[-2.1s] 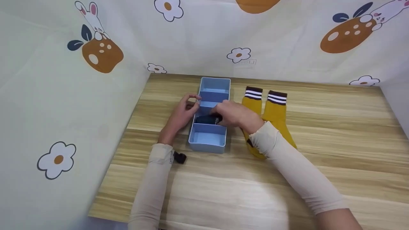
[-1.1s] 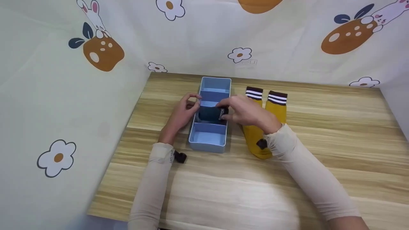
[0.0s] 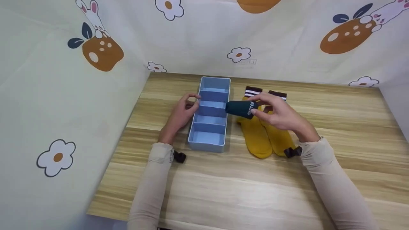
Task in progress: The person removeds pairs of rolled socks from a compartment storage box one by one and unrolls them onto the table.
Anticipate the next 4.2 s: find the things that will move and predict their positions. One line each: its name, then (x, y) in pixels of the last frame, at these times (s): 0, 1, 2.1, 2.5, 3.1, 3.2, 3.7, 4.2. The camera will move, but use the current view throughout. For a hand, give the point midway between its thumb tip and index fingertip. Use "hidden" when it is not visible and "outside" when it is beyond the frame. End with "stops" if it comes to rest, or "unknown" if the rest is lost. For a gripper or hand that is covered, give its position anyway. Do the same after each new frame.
dark green sock with yellow marks: (241, 109) (294, 121) (300, 122) (301, 128) (306, 133) stops
left hand: (197, 102) (197, 102) (269, 123) (294, 141) (298, 147) (299, 148) (302, 155) (302, 156)
right hand: (246, 109) (300, 121) (304, 122) (304, 126) (309, 134) (309, 134) (306, 131) (307, 127)

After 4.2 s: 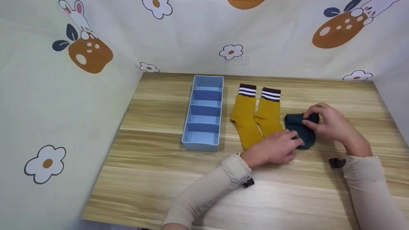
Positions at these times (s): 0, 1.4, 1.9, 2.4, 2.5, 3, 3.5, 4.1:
dark green sock with yellow marks: (301, 130) (300, 125) (300, 124) (301, 124) (301, 124) (302, 122) stops
right hand: (302, 123) (295, 111) (298, 106) (295, 105) (294, 106) (299, 100) (298, 104) (302, 104)

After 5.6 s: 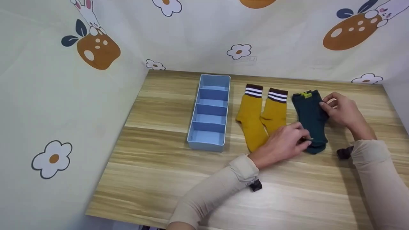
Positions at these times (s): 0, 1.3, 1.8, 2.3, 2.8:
dark green sock with yellow marks: (312, 118) (327, 116) (328, 117) (334, 119) (343, 124)
dark green sock with yellow marks: (315, 148) (305, 120) (305, 120) (309, 124) (311, 124)
left hand: (307, 144) (302, 150) (305, 152) (309, 157) (307, 158)
right hand: (319, 105) (340, 104) (342, 111) (340, 123) (351, 129)

